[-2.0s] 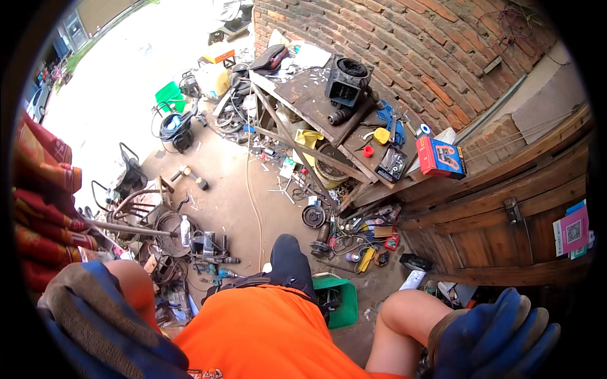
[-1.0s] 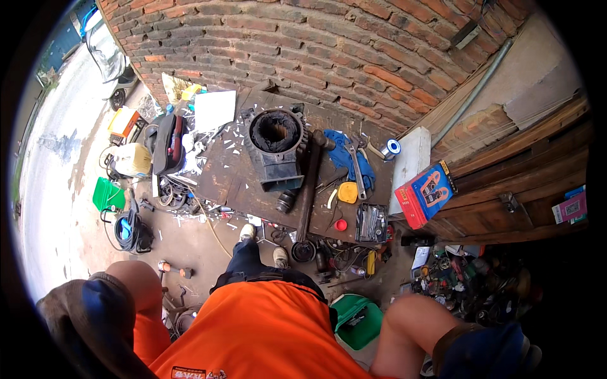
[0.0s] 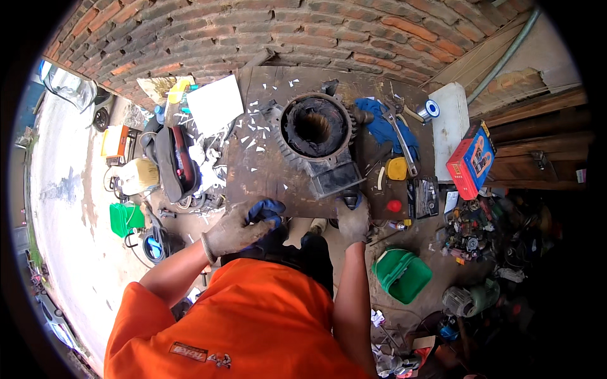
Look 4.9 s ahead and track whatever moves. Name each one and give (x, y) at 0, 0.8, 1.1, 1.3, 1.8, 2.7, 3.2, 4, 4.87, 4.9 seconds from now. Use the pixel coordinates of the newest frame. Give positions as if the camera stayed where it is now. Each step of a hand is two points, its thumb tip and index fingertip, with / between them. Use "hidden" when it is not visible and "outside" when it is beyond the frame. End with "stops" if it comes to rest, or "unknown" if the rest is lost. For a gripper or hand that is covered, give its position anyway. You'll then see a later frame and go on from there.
chisel with thick metal handle: (350, 197) (346, 186) (333, 176) (331, 176) (343, 172) (348, 176) (343, 177) (340, 173) (329, 172) (328, 170)
left hand: (275, 224)/(281, 212) (325, 215)/(334, 170) (333, 196)/(346, 150) (334, 198)/(342, 150) (316, 182)/(314, 143) (361, 198)/(378, 165) (340, 198)/(365, 170) (342, 192)/(361, 162) (337, 190)/(350, 161) (337, 190)/(350, 160)
right hand: (336, 200)/(349, 193) (339, 226)/(374, 190) (320, 209)/(357, 181) (318, 207)/(354, 176) (343, 206)/(371, 173) (391, 194)/(371, 188) (350, 211)/(366, 185) (343, 210)/(367, 175) (343, 123)/(349, 126) (342, 121)/(349, 126)

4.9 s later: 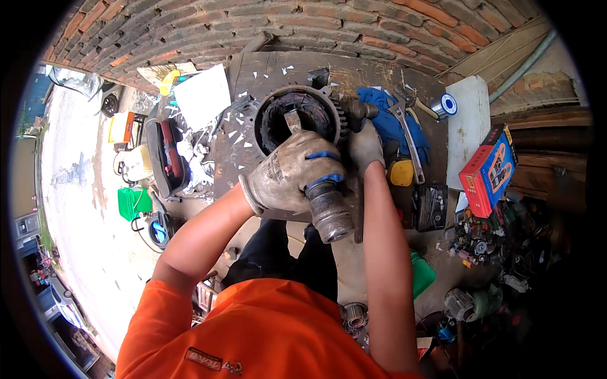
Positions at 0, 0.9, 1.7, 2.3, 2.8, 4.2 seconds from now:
chisel with thick metal handle: (316, 178) (325, 176) (321, 199) (329, 199) (326, 181) (324, 173)
large ball-peen hammer: (358, 147) (351, 291) (373, 323) (371, 313) (377, 310) (363, 283)
left hand: (322, 203)/(339, 171) (328, 192)/(345, 166) (326, 222)/(344, 201) (331, 223)/(353, 205) (326, 205)/(347, 179) (329, 195)/(346, 169)
right hand: (344, 115)/(353, 119) (335, 288)/(366, 278) (367, 329)/(381, 300) (374, 312)/(365, 297) (381, 310)/(368, 295) (341, 284)/(365, 269)

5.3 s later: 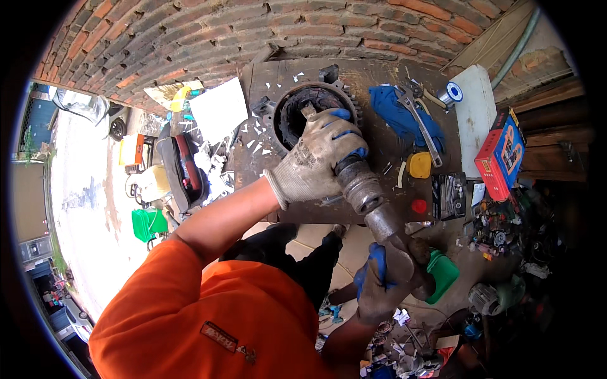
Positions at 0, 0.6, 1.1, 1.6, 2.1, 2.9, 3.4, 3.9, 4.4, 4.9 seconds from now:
chisel with thick metal handle: (343, 161) (344, 155) (377, 232) (393, 194) (385, 181) (338, 199) (323, 194) (327, 189) (329, 190) (332, 190)
large ball-peen hammer: (387, 270) (386, 267) (411, 247) (431, 256) (429, 246) (366, 275) (331, 267) (338, 262) (346, 262) (351, 348)
electric motor housing with burnt windings: (315, 121) (315, 121) (315, 121) (315, 121) (319, 129) (310, 133) stops
left hand: (353, 179)/(364, 150) (352, 177)/(361, 146) (381, 269)/(399, 265) (404, 212)/(418, 196) (313, 131)/(277, 115) (329, 226)/(364, 181) (335, 221)/(355, 193) (335, 216)/(355, 189) stops
right hand: (368, 265)/(397, 254) (380, 254)/(411, 238) (425, 235)/(427, 219) (440, 254)/(441, 214) (420, 231)/(437, 203) (343, 243)/(405, 231) (312, 240)/(371, 222) (328, 237)/(377, 220) (352, 256)/(382, 224) (354, 325)/(369, 303)

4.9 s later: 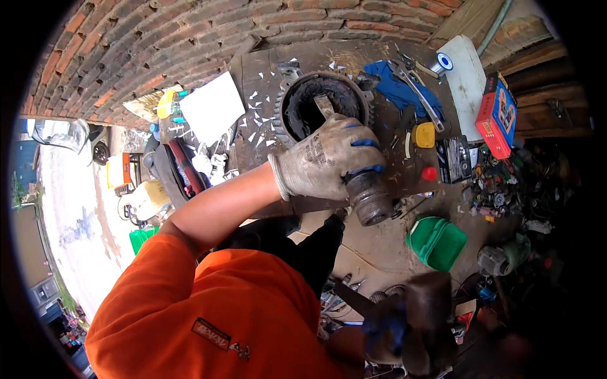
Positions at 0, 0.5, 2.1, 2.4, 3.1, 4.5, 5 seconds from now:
chisel with thick metal handle: (354, 168) (354, 163) (352, 162) (346, 150) (349, 160) (401, 204) (371, 162)
large ball-peen hammer: (403, 322) (413, 317) (412, 344) (406, 289) (387, 222) (428, 278) (410, 242)
left hand: (358, 191)/(377, 166) (360, 189)/(377, 159) (358, 180)/(373, 153) (350, 171)/(365, 145) (348, 172)/(366, 138) (338, 210)/(341, 170) (317, 205)/(330, 183)
right hand: (403, 299)/(408, 274) (416, 308)/(415, 298) outside/(435, 364) (415, 297)/(416, 286) (378, 215)/(399, 189) (433, 264)/(451, 253) (412, 223)/(421, 195)

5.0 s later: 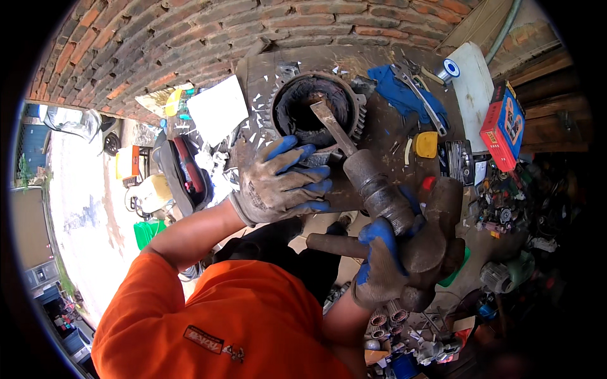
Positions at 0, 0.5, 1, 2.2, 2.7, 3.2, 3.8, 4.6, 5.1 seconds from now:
chisel with thick metal handle: (362, 167) (351, 174) (344, 170) (342, 170) (340, 163) (346, 177) (348, 176) (345, 167) (347, 167)
large ball-peen hammer: (398, 252) (376, 247) (373, 246) (410, 288) (375, 283) (397, 326) (393, 319) (386, 300) (390, 358)
left hand: (308, 207)/(321, 186) (342, 205)/(368, 153) (348, 194)/(369, 166) (346, 193)/(363, 165) (348, 186)/(362, 158) (348, 206)/(371, 183) (352, 203)/(372, 176) (348, 190)/(364, 161) (351, 192)/(367, 167)
right hand: (401, 232)/(415, 203) (392, 279)/(421, 188) (351, 223)/(406, 192) (428, 281)/(423, 265) (370, 271)/(386, 270) (410, 331)/(413, 294) (408, 320)/(400, 299) (345, 286)/(375, 275) (376, 329)/(395, 307)

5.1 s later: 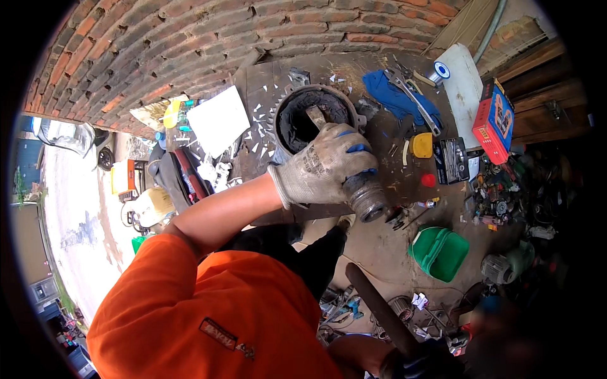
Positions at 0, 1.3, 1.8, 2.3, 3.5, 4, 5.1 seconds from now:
chisel with thick metal handle: (350, 169) (345, 159) (337, 165) (344, 216) (348, 223) (346, 178) (347, 173)
large ball-peen hammer: (410, 346) (392, 286) (422, 306) (425, 289) (408, 286) (393, 288) (384, 295)
left hand: (355, 192)/(370, 166) (352, 178)/(363, 151) (346, 187)/(362, 161) (355, 256)/(370, 248) (365, 258)/(378, 244) (349, 206)/(372, 185) (354, 205)/(375, 181)
right hand: (393, 320)/(408, 297) (378, 271)/(384, 260) (426, 308)/(422, 279) (427, 291)/(420, 264) (393, 286)/(397, 264) (385, 285)/(388, 260) (389, 284)/(377, 267)

